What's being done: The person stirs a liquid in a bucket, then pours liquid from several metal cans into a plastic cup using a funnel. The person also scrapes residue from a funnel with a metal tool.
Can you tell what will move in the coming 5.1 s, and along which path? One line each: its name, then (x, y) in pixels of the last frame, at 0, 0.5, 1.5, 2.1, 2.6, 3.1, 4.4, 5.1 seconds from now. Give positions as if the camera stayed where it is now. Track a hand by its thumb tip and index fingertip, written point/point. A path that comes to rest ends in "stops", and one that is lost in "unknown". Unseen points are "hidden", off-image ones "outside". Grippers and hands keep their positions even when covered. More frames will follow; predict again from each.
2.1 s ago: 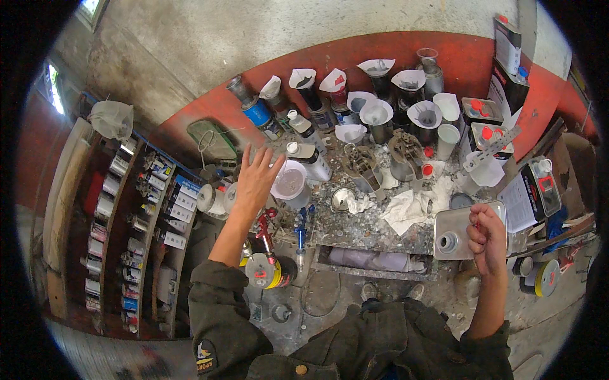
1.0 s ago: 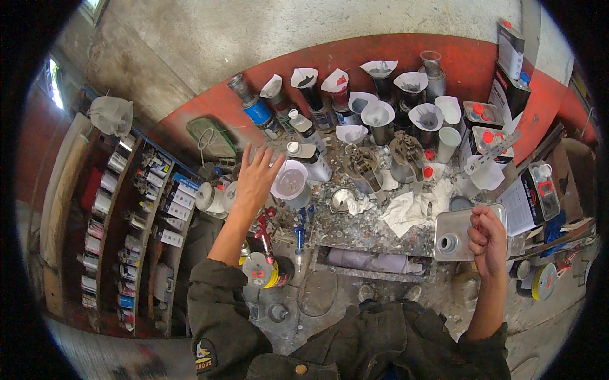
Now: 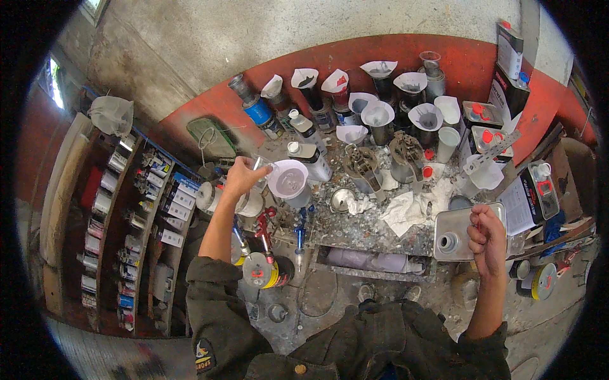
clear plastic cup: (260, 171) (255, 174) (319, 272) (341, 257) (346, 267) (346, 261) (374, 221) (359, 243)
large black and white metal can: (464, 235) (463, 233) (496, 246) (521, 92) (480, 51) (473, 81) (478, 88) (478, 88)
small white plastic cap: (543, 170) (543, 170) (543, 170) (543, 170) (543, 170) hidden (545, 172) (474, 65)
left hand: (267, 168)/(248, 165) (250, 157)/(258, 167) (301, 256)/(331, 264) (327, 260)/(350, 246) (335, 268)/(346, 254) (335, 259)/(342, 249) (367, 217)/(379, 210) (351, 240)/(356, 233)
right hand: (483, 215)/(476, 209) (482, 214)/(475, 208) (556, 218)/(547, 221) unknown

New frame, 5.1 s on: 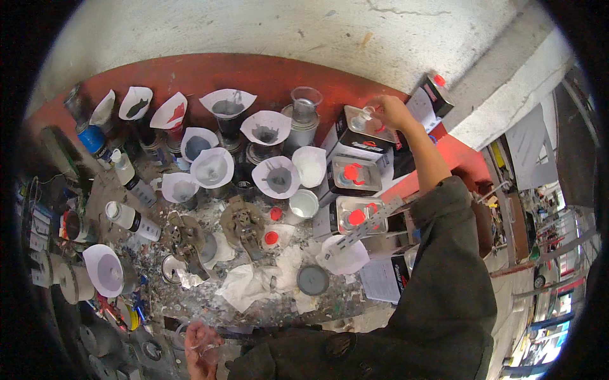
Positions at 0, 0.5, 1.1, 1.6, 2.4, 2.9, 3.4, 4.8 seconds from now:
clear plastic cup: (199, 340) (200, 336) (201, 334) (200, 334) (199, 331) (201, 332) (201, 333) (222, 354)
perforated metal mixing stick: (363, 229) (363, 229) (363, 229) (363, 229) (363, 229) (363, 229) (357, 233) (440, 277)
left hand: (188, 346)/(194, 322) (191, 340)/(198, 320) (196, 340)/(204, 317) (194, 342)/(201, 316) (193, 340)/(200, 314) (192, 338)/(198, 316) (194, 340)/(200, 312) (211, 361)/(225, 330)
right hand: (371, 114)/(369, 105) (369, 115)/(367, 107) (370, 117)/(368, 114) (368, 107)/(376, 106) (376, 113)/(372, 111) (369, 107)/(374, 109) (385, 215)/(376, 205) (413, 292)/(414, 286)

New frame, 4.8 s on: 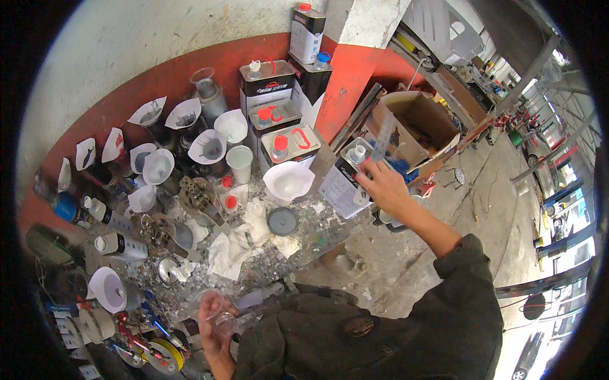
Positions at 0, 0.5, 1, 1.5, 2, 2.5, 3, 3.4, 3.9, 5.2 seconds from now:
clear plastic cup: (216, 314) (208, 309) (196, 306) (199, 328) (201, 328) (202, 330) (233, 334) (254, 311) (260, 299) (263, 300)
smaller metal can with red handle: (275, 119) (275, 119) (275, 119) (277, 121) (284, 100) (274, 90) (233, 255) stops
red screw cap: (265, 114) (265, 114) (265, 114) (274, 116) (283, 89) (270, 18) (226, 255) (231, 264) (226, 267) (221, 271)
perforated metal mixing stick: (377, 154) (371, 172) (356, 174) stops
left hand: (206, 323)/(213, 292) (201, 319)/(209, 288) (192, 316)/(197, 290) (195, 336)/(194, 315) (198, 340)/(197, 314) (206, 343)/(201, 311) (245, 348)/(228, 320) (266, 317)/(249, 292) (268, 310)/(257, 286) (266, 311)/(254, 287)
right hand: (367, 185)/(363, 178) (357, 189)/(353, 181) (310, 145)/(309, 135) (273, 101)/(279, 109) (289, 70)/(291, 73) outside (245, 230)/(250, 234) (245, 251)/(249, 243) (233, 270)/(234, 261) (227, 275)/(225, 265)

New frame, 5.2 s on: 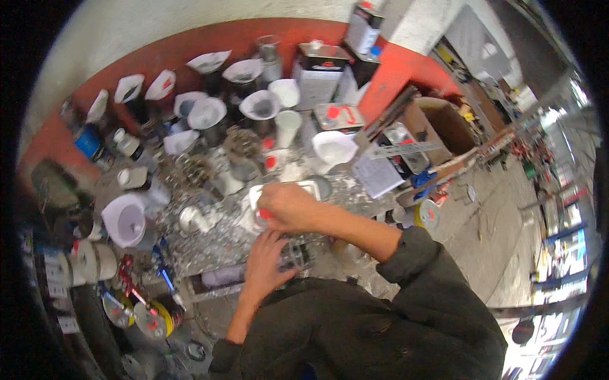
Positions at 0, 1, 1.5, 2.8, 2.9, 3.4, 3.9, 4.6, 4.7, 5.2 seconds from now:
clear plastic cup: (293, 256) (256, 270) (222, 298) (229, 249) (231, 247) (246, 239) (246, 238) (246, 241) stops
smaller metal can with red handle: (279, 199) (279, 199) (285, 205) (265, 223) (267, 223) (264, 232) (260, 234) (267, 235) stops
red screw cap: (265, 213) (404, 128) (404, 128) hidden hidden hidden hidden hidden hidden hidden
left hand: (293, 269)/(287, 241) (274, 280)/(242, 254) (239, 303)/(209, 286) (246, 261)/(215, 241) (247, 258)/(217, 238) (258, 250)/(232, 228) stops
right hand: (269, 219)/(269, 209) (417, 125)/(421, 119) (298, 233)/(301, 181) (310, 238)/(314, 172) (313, 238)/(316, 172) (326, 240)/(314, 182) (326, 237)/(309, 182) (328, 237)/(311, 183) stops

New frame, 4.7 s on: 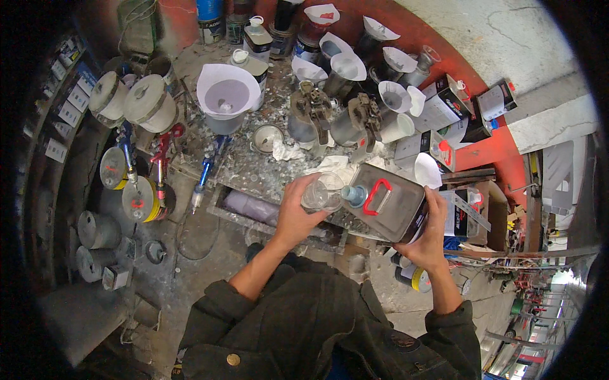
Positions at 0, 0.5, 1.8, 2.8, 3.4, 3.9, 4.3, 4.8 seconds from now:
clear plastic cup: (322, 194) (321, 194) (324, 195) (327, 195) (223, 108) (189, 93) (190, 92) (196, 83)
smaller metal can with red handle: (386, 202) (386, 203) (390, 204) (396, 205) (389, 217) (385, 218) (384, 216) (377, 200)
left hand: (327, 212)/(316, 175) (327, 211)/(317, 176) (330, 213)/(318, 178) (336, 214)/(323, 176) (237, 132)/(211, 95) (196, 108)/(176, 77) (193, 111)/(179, 75) (189, 101)/(197, 62)
right hand: (398, 238)/(427, 187) (398, 238)/(426, 187) (401, 237)/(430, 188) (401, 241)/(437, 190) (381, 248)/(424, 207) (373, 251)/(413, 208) (370, 246)/(410, 207) (361, 232)/(398, 192)

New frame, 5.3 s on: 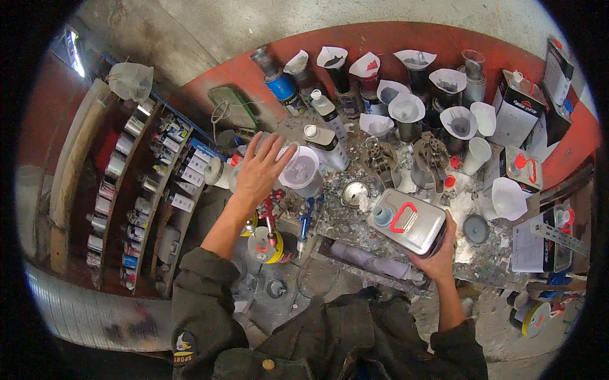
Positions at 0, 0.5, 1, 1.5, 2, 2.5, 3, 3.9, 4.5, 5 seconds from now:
clear plastic cup: (279, 155) (270, 161) (262, 165) (256, 169) (365, 267) (352, 260) (348, 265) (335, 270) (338, 270) (336, 263)
smaller metal can with red handle: (407, 223) (414, 216) (419, 221) (424, 227) (425, 233) stops
red screw cap: hidden hidden hidden hidden hidden hidden (571, 219) (573, 181) (411, 232) (411, 234)
left hand: (276, 164)/(294, 145) (381, 164)/(400, 156) (464, 243)/(482, 236) (252, 171)/(248, 155) (368, 283)/(366, 250) (361, 276)/(354, 244) (355, 279)/(345, 247) (343, 283)/(332, 255) (343, 282)/(334, 255) (341, 276)/(333, 247)
right hand: (412, 255)/(446, 211) (404, 250)/(440, 206) (409, 256)/(447, 213) (421, 258)/(458, 222) (436, 265)/(464, 231) (516, 257)/(519, 249) (555, 239)/(554, 237) (574, 184)/(575, 176) (417, 242)/(415, 228) (426, 238)/(424, 228)

